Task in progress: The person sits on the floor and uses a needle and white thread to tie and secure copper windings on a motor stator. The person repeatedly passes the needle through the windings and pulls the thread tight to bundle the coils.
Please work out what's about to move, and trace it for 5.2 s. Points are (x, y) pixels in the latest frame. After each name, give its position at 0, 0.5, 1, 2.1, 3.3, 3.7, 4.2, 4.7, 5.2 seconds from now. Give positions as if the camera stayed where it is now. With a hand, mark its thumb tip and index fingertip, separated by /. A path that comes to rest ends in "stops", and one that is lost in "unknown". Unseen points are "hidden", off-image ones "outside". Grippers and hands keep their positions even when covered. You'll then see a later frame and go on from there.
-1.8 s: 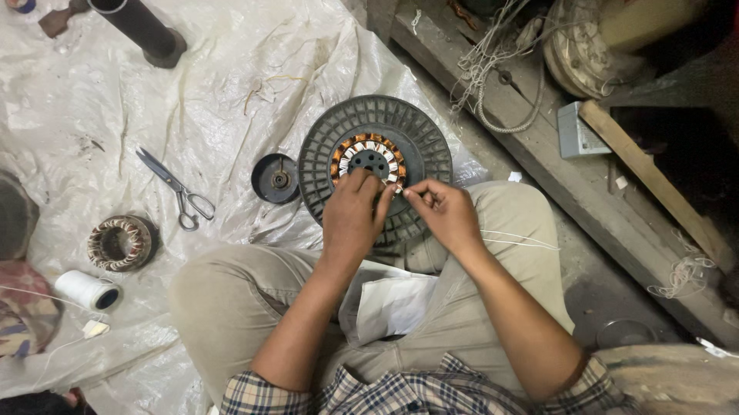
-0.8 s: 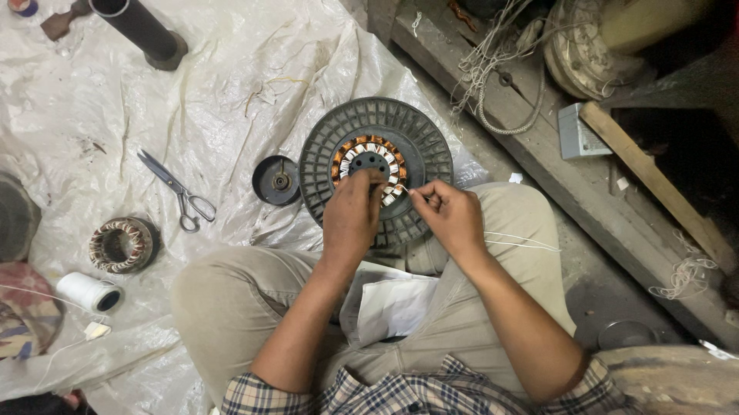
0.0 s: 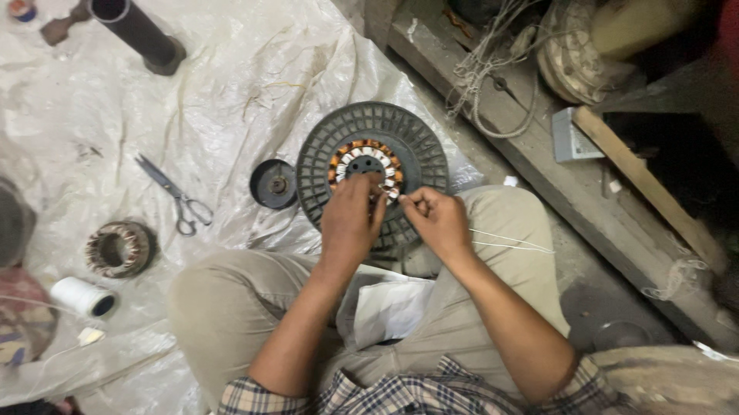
left hand: (384, 196)/(378, 181) (381, 196)/(378, 180) (380, 199)/(380, 178) (385, 199)/(385, 191) (389, 200)/(392, 190) (388, 206)/(398, 191) (388, 209)/(392, 196) (395, 241)/(396, 203) (395, 244)/(397, 204)
right hand: (400, 199)/(405, 206) (405, 193)/(413, 201) (409, 195)/(413, 207) (407, 194)/(410, 188) (409, 199)/(409, 199) (420, 198)/(415, 202) (421, 194)/(426, 195) (414, 195)/(423, 196) (413, 197)/(422, 199)

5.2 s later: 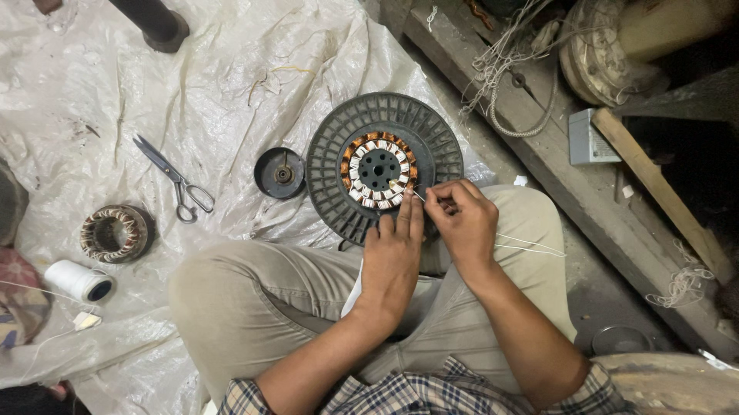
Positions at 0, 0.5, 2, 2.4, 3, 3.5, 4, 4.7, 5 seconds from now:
white lacing thread: (510, 242) (507, 242) (504, 243) (505, 244) (506, 243) (501, 239) (504, 236) (504, 228) (500, 221)
right hand: (428, 191)/(437, 194) (425, 189)/(433, 193) (425, 193)/(432, 194) (423, 194)/(422, 200) (427, 191)/(422, 190) (421, 189)/(418, 187) (422, 192)/(415, 189) (423, 193)/(418, 189) (421, 188)/(417, 181)

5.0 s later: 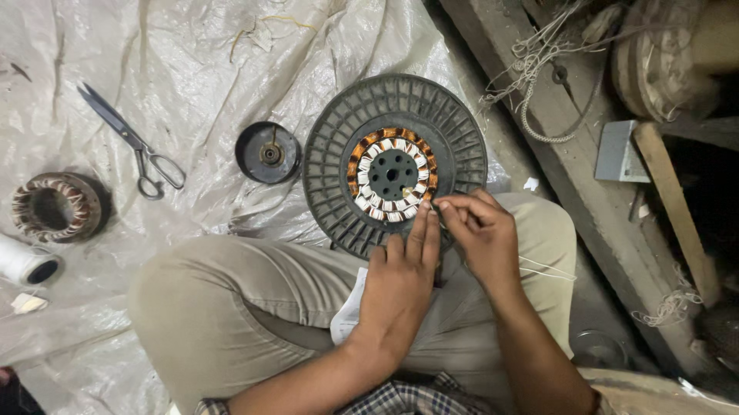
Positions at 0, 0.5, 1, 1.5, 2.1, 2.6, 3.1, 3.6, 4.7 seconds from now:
white lacing thread: (531, 264) (535, 241) (534, 213) (532, 216) (522, 221) (516, 204) (538, 214) (495, 238) (551, 254)
left hand: (417, 262)/(425, 212) (420, 251)/(423, 204) (416, 246)/(421, 210) (412, 237)/(421, 215) (414, 234)/(422, 215) (438, 244)/(419, 214) (444, 275)/(420, 214) (440, 270)/(434, 214) (506, 393)/(542, 391)
right hand: (441, 206)/(438, 197) (443, 199)/(439, 187) (443, 212)/(440, 188) (446, 219)/(442, 204) (456, 224)/(460, 204) (453, 212)/(451, 185) (426, 181)/(421, 162) (597, 161)/(569, 162) (625, 295)/(596, 279)

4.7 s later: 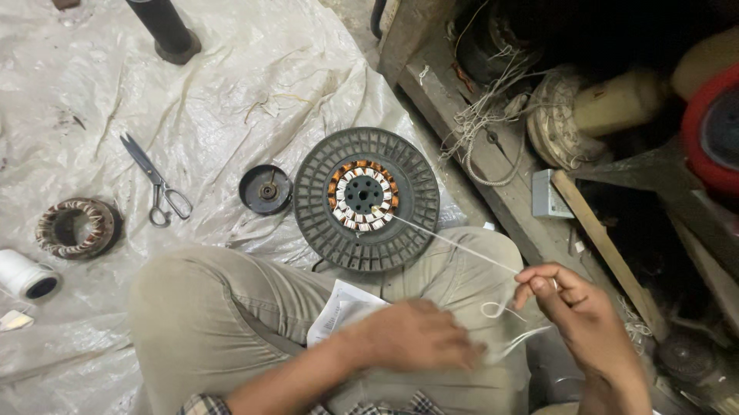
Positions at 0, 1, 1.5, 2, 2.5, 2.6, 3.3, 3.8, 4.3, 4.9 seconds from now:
white lacing thread: (485, 258) (513, 270) (478, 251) (472, 233) (474, 223) (474, 223) (466, 228) (448, 224) (489, 240) (490, 244)
thin wire needle: hidden hidden (398, 214) (395, 206) (395, 205) (395, 206) (385, 201) (386, 212) (390, 209) (388, 203)
left hand: (458, 357)/(483, 349) (383, 232)/(395, 218) (387, 214)/(384, 200) (388, 208)/(387, 201) (388, 210)/(388, 209) (389, 211)/(387, 210) (383, 214)/(380, 208) (388, 220)/(382, 215) (380, 219)/(382, 217) (384, 212)/(389, 203)
right hand: (535, 280)/(519, 275) (598, 267)/(613, 250) (411, 210)/(431, 180) (405, 212)/(419, 185) (405, 213)/(420, 192) (404, 214)/(419, 190) (531, 206)/(558, 187) (472, 240)/(479, 208) (402, 219)/(401, 211) (407, 212)/(403, 208)

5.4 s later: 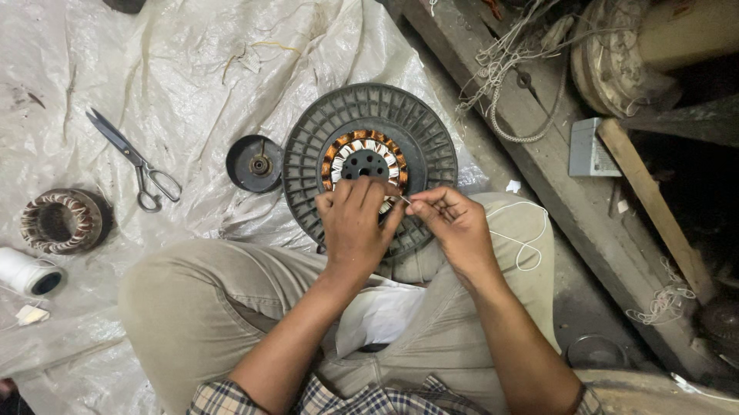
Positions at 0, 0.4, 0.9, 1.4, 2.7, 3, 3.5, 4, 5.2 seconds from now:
left hand: (404, 202)/(393, 193) (404, 204)/(401, 187) (403, 222)/(404, 191) (405, 208)/(406, 189) (406, 204)/(399, 185) (405, 204)/(398, 185) (404, 208)/(395, 180) (399, 214)/(388, 182) (389, 204)/(387, 186)

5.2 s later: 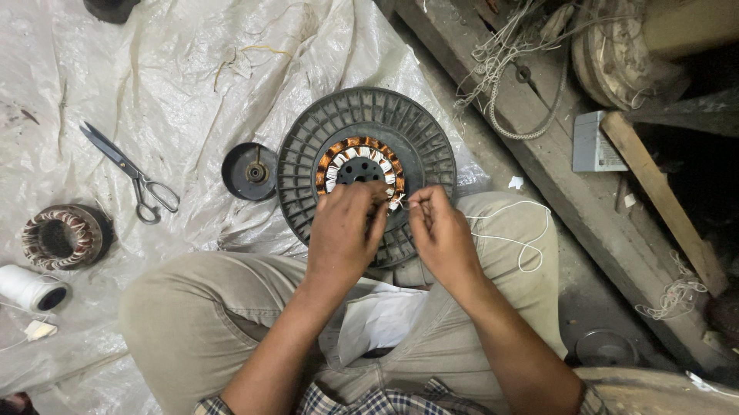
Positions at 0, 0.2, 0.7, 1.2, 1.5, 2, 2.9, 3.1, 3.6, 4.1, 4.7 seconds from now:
white lacing thread: (520, 243) (520, 243) (520, 243) (520, 244) (532, 260) (500, 311) (497, 255) (497, 270) (534, 279) (470, 265) (467, 261)
thin wire needle: hidden hidden hidden (385, 198) (353, 208) (231, 210) (310, 207) (349, 207) (389, 211) hidden hidden
left hand: (386, 209)/(383, 192) (385, 209)/(383, 191) (385, 209)/(382, 192) (375, 200)/(373, 191) (327, 186)/(312, 186) (154, 178)/(137, 178) (297, 181)/(271, 174) (335, 199)/(310, 190) (384, 215)/(377, 208) (394, 225)/(401, 211) (394, 226)/(407, 208)
right hand: (412, 207)/(415, 205) (412, 205)/(409, 206) (411, 208)/(405, 211) (405, 213)/(408, 201) (421, 212)/(427, 191) (668, 330)/(655, 351) (616, 279)/(642, 269) (566, 285)/(587, 271) (441, 232)/(439, 222) (457, 213)/(456, 208) (452, 211)/(450, 211)

